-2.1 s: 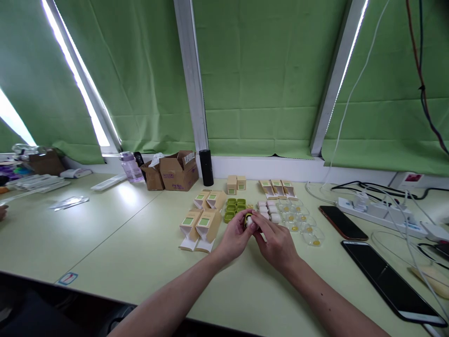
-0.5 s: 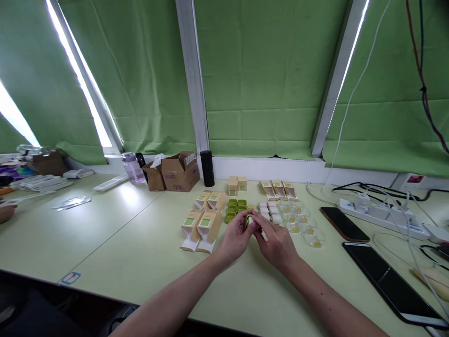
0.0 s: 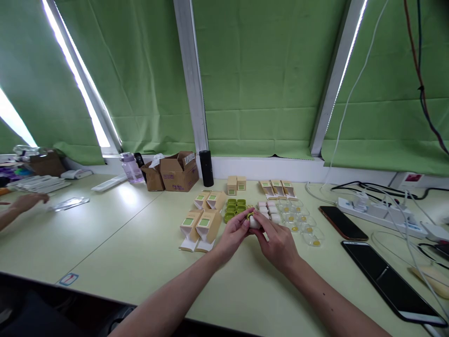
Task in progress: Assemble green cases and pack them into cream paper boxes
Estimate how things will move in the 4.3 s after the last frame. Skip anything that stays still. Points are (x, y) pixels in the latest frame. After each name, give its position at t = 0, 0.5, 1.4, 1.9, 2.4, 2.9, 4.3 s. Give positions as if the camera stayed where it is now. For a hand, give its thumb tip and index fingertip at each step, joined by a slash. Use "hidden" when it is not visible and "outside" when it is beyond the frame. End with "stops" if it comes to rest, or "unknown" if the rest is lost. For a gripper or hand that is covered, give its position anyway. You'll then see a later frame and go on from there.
green case with white insert and gold loop: (253, 222) (253, 222) (255, 214) (255, 221) (253, 220) (246, 212) (239, 208)
clear plastic cover with yellow sticker: (314, 239) (314, 239) (314, 239) (314, 239) (314, 239) hidden (260, 218)
left hand: (251, 221)/(255, 209) (250, 222)/(254, 210) (245, 216)/(245, 205) (246, 225)/(256, 213) (250, 225)/(253, 210) (247, 218)/(244, 205) (240, 207)/(239, 208)
right hand: (256, 226)/(251, 213) (255, 226)/(251, 212) (260, 217)/(261, 208) (261, 215)/(258, 214) (261, 215)/(256, 221) (304, 219)/(297, 216) (266, 215)/(263, 209)

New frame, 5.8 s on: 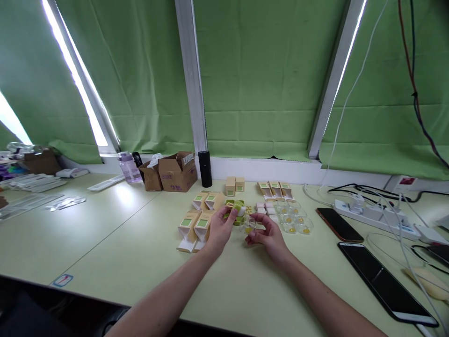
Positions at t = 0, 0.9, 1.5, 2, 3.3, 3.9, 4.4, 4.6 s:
green case with white insert and gold loop: (238, 211) (244, 214) (245, 214) (246, 217) (251, 217) stops
left hand: (238, 208)/(238, 211) (246, 213)/(243, 217) (248, 216)/(245, 217) (248, 218)/(247, 220) (253, 228)/(248, 211) (253, 227)/(245, 209) (250, 222)/(245, 210) (250, 221)/(245, 209)
right hand: (248, 233)/(251, 219) (252, 227)/(254, 216) (252, 228)/(253, 216) (250, 228)/(251, 214) (253, 222)/(255, 210) (263, 216)/(257, 207) (263, 217)/(258, 210) (261, 220)/(259, 209)

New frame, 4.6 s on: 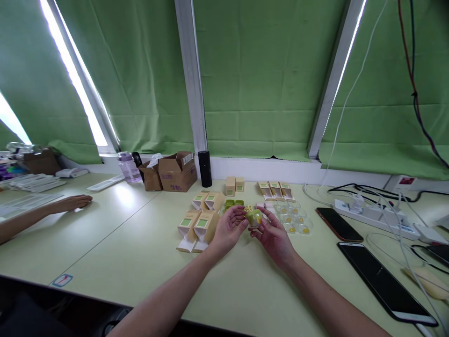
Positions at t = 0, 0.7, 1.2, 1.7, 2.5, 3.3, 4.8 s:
green case with white insert and gold loop: (253, 216) (250, 220) (246, 226) (249, 234) (251, 237) stops
clear plastic cover with yellow sticker: (256, 222) (253, 222) (246, 233) (249, 242) (250, 245) stops
cream paper box with green label: (265, 188) (265, 188) (265, 188) (265, 188) (264, 187) (259, 175) (246, 213)
left hand: (250, 221)/(245, 209) (255, 230)/(248, 210) (251, 237)/(251, 217) (253, 247)/(256, 230) (251, 233)/(252, 224) (236, 207)/(239, 207) (250, 227)/(241, 205)
right hand: (261, 220)/(259, 208) (252, 229)/(260, 206) (275, 205)/(270, 203) (277, 203)/(269, 203) (274, 202)/(268, 203) (273, 209)/(260, 197) (263, 225)/(263, 206)

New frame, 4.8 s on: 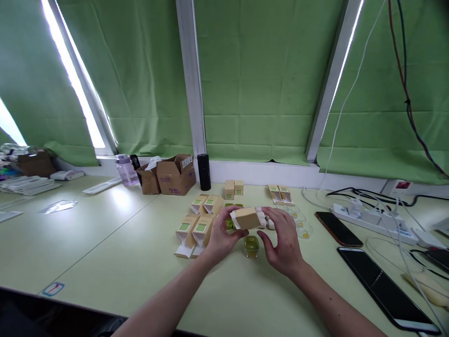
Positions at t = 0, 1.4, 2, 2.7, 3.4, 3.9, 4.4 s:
cream paper box with green label: (247, 218) (239, 208) (246, 218) (247, 220) (251, 218) stops
left hand: (250, 231)/(241, 210) (241, 221)/(229, 200) (239, 215)/(230, 202) (241, 216)/(235, 207) (247, 230)/(244, 208) (248, 228)/(247, 210) (249, 228)/(248, 212)
right hand: (263, 230)/(263, 211) (265, 231)/(266, 212) (264, 237)/(258, 213) (261, 236)/(252, 219) (261, 230)/(257, 212) stops

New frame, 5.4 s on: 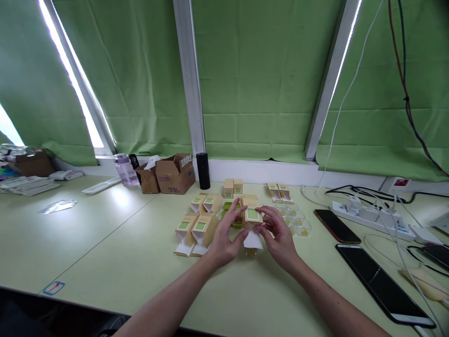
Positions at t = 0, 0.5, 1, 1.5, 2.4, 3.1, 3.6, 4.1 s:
left hand: (249, 231)/(247, 207) (256, 244)/(247, 204) (248, 231)/(245, 206) (246, 227)/(243, 208) stops

